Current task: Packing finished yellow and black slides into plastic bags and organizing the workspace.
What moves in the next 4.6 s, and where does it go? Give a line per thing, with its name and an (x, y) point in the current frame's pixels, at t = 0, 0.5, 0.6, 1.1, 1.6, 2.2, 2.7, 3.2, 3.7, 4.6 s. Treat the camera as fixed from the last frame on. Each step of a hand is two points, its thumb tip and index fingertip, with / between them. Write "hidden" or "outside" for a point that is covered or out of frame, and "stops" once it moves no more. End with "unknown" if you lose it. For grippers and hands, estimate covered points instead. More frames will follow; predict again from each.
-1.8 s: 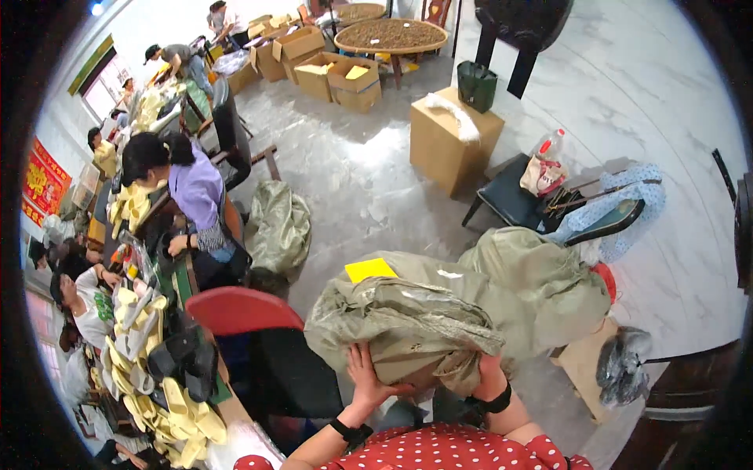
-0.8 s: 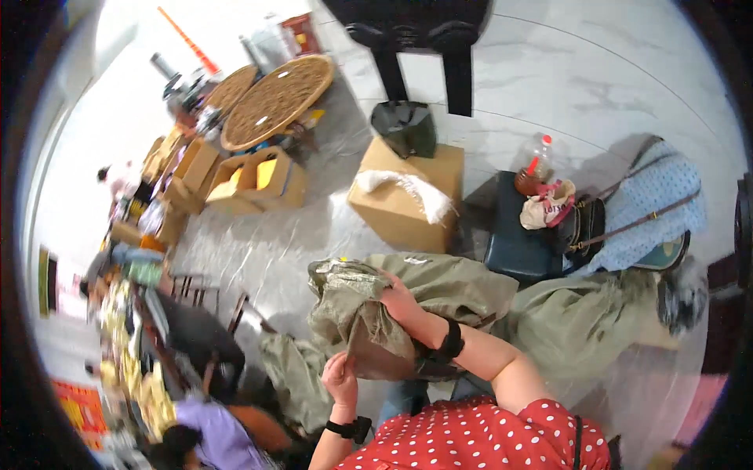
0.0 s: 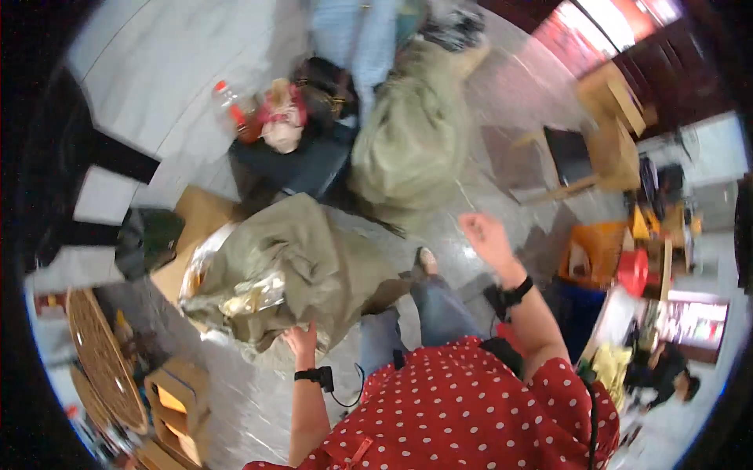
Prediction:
full green woven sack: (288, 276) (271, 285) stops
empty frayed green woven sack: (393, 413) (393, 413) (393, 413) (393, 413) (393, 413) (393, 413) (393, 413) (380, 435) (396, 449) (456, 427)
left hand: (316, 323)/(297, 323) (351, 310)/(329, 299) (432, 281)/(418, 259) (558, 314)/(559, 306) (496, 349)/(494, 346) (426, 402)/(427, 401) (404, 385)/(409, 402) (386, 402)/(383, 404) (420, 425)/(410, 425) (496, 398)/(490, 396)
right hand: (468, 226)/(467, 221) (649, 237)/(650, 231) (666, 241)/(666, 235) (617, 285)/(613, 280) (478, 391)/(473, 389) (388, 420)/(383, 418) (365, 377)/(361, 377) (359, 391)/(352, 388) (393, 445)/(392, 443) (461, 396)/(448, 393)

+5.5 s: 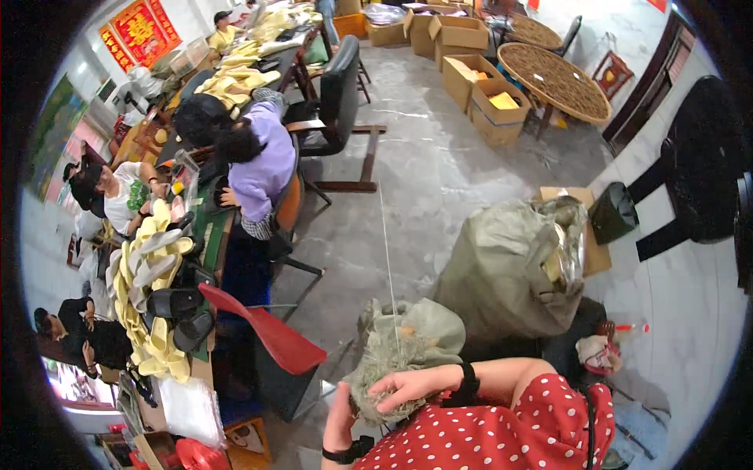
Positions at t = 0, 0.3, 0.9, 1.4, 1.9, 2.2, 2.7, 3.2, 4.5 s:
empty frayed green woven sack: (404, 350) (410, 373) (350, 467) outside outside outside outside outside (257, 469)
left hand: (351, 384)/(366, 374) (391, 413)/(400, 406) outside outside outside unknown
right hand: (379, 409)/(366, 407) (394, 452)/(373, 453) (369, 455)/(350, 437) (271, 457)/(265, 455) outside outside outside outside (245, 441)/(246, 438)

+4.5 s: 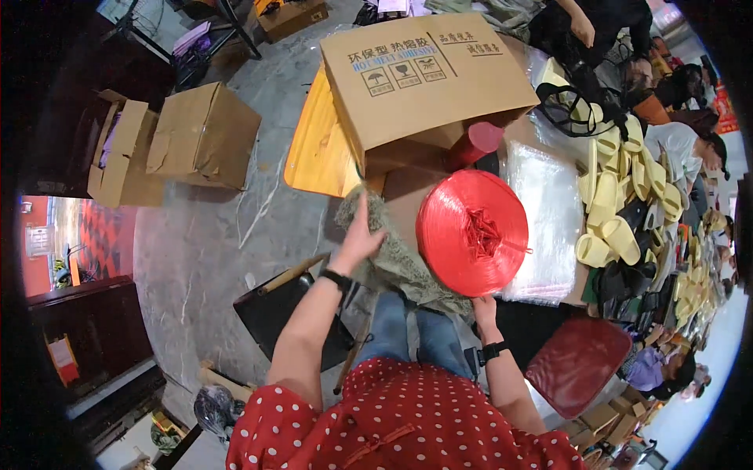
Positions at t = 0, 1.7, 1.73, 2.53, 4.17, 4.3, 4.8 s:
empty frayed green woven sack: (394, 261) (396, 247) (396, 246) (377, 253) (396, 346) (383, 344) (325, 333)
roll of red plastic twine: (473, 233) (460, 247) (461, 246) (458, 234) stops
left hand: (382, 230)/(364, 190) (397, 208)/(401, 194) (393, 212)/(396, 197) (454, 309)/(438, 287) (265, 276)/(278, 271) (290, 291)/(304, 290) (252, 248)/(264, 247)
right hand: (469, 293)/(468, 288) (409, 279)/(433, 243) (410, 277)/(434, 241) (437, 303)/(436, 299) (441, 378)/(455, 366) (401, 393)/(409, 382) (334, 419)/(341, 411)

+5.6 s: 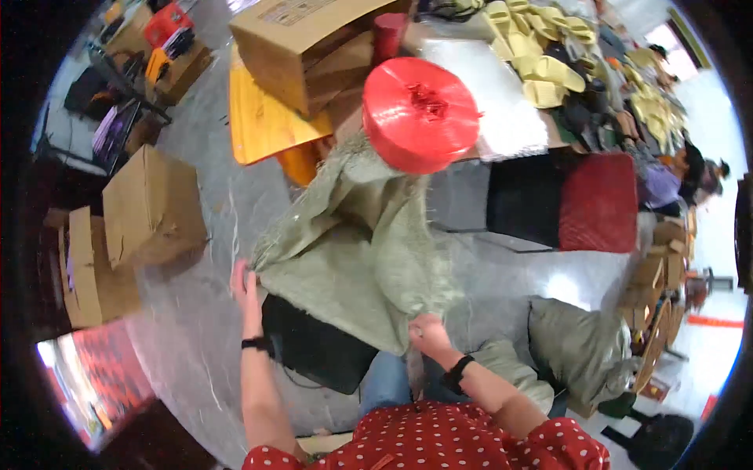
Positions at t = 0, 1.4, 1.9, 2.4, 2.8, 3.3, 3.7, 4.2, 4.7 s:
empty frayed green woven sack: (359, 253) (343, 186) stops
chair with red back and black seat: (565, 200) (582, 211) (595, 289) (575, 327) (570, 311) (585, 267) (593, 221) (598, 202) (617, 191)
left hand: (255, 276)/(245, 264) (518, 283)/(517, 267) (511, 256)/(517, 248) (528, 306)/(530, 297) (488, 318)/(489, 307) (516, 285)/(513, 276) (496, 257)/(487, 245) (527, 252)/(515, 241) (520, 224)/(509, 213)
right hand: (413, 328)/(412, 326) (609, 245)/(610, 248) (580, 335)/(577, 340) (550, 370)/(545, 372) (562, 372)/(555, 363) (586, 323)/(583, 314) (608, 264)/(606, 261) (622, 237)/(618, 234) (624, 210)/(628, 206)

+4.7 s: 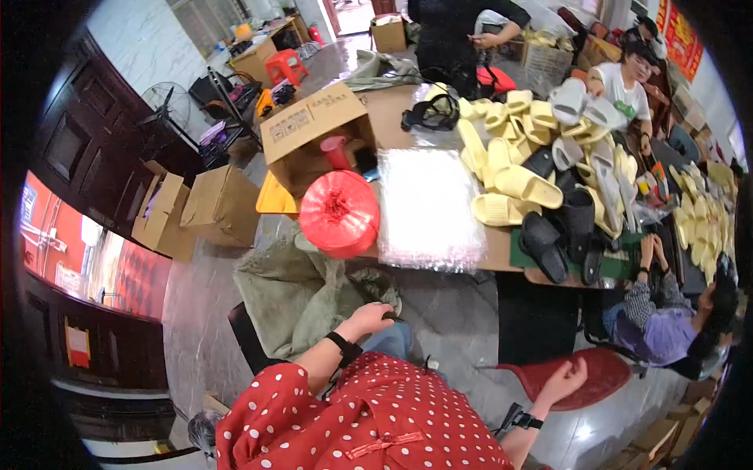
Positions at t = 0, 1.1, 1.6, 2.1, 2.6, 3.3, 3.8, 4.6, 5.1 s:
roll of red plastic twine: (340, 213) (340, 213) (340, 213) (340, 213) (340, 213) (340, 213) (340, 216) (336, 215) (318, 215)
tall red cup: (335, 153) (331, 152) (335, 156) (365, 120) (384, 123) stops
black smartphone: (365, 159) (365, 165) (360, 162) (411, 132) (407, 144) stops
left hand: (390, 324)/(390, 312) (344, 174)/(325, 160) (344, 173)/(333, 160) (380, 137)/(367, 120) (396, 134)/(379, 125) (388, 140)/(370, 130) (318, 243)/(299, 258) (326, 227)/(304, 229) (322, 236)/(299, 240)
right hand: (568, 363)/(578, 359) (367, 190)/(384, 169) (364, 191)/(379, 178) (417, 154)/(427, 145) (415, 163)/(418, 145) (400, 147)/(405, 140) (356, 191)/(371, 179) (346, 205)/(348, 172) (311, 179)/(315, 171)

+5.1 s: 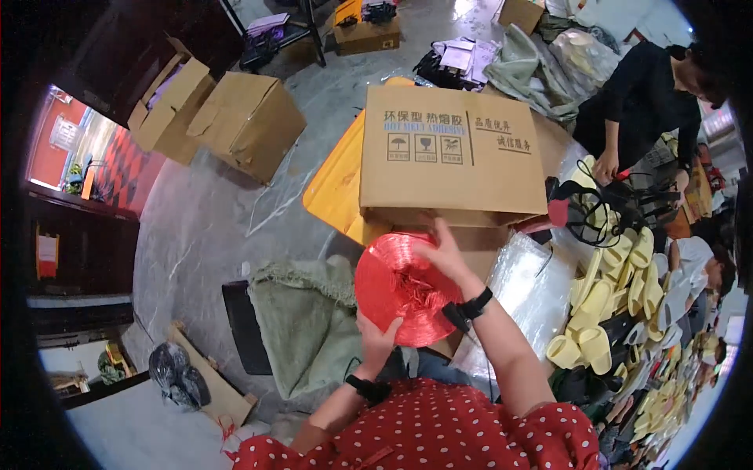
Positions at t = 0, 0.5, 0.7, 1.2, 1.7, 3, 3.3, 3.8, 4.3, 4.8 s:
printed open cardboard box: (453, 155) (424, 140) (405, 145) (318, 156) (263, 287) (416, 408) (489, 411) (531, 360) (527, 345) hidden
stack of clear plastic bags: (520, 303) (520, 303) (520, 303) (520, 303) (495, 301) (545, 362) (576, 370) (614, 387) (641, 390) (577, 381)
left hand: (402, 320)/(365, 301) (381, 317)/(340, 293) (333, 292)/(269, 266) (234, 324)/(222, 304) (251, 426)/(239, 410) outside outside/(397, 464) (490, 419)/(475, 413) (474, 402)/(503, 384) (470, 392)/(471, 366)
right hand: (421, 240)/(425, 217) (428, 164)/(425, 155) (373, 201)/(367, 188) (507, 328)/(509, 321) (518, 341)/(528, 348) (560, 386)/(563, 377) (585, 397)/(589, 388) (607, 416)/(612, 409) (637, 429)/(647, 413) (624, 431)/(627, 412)

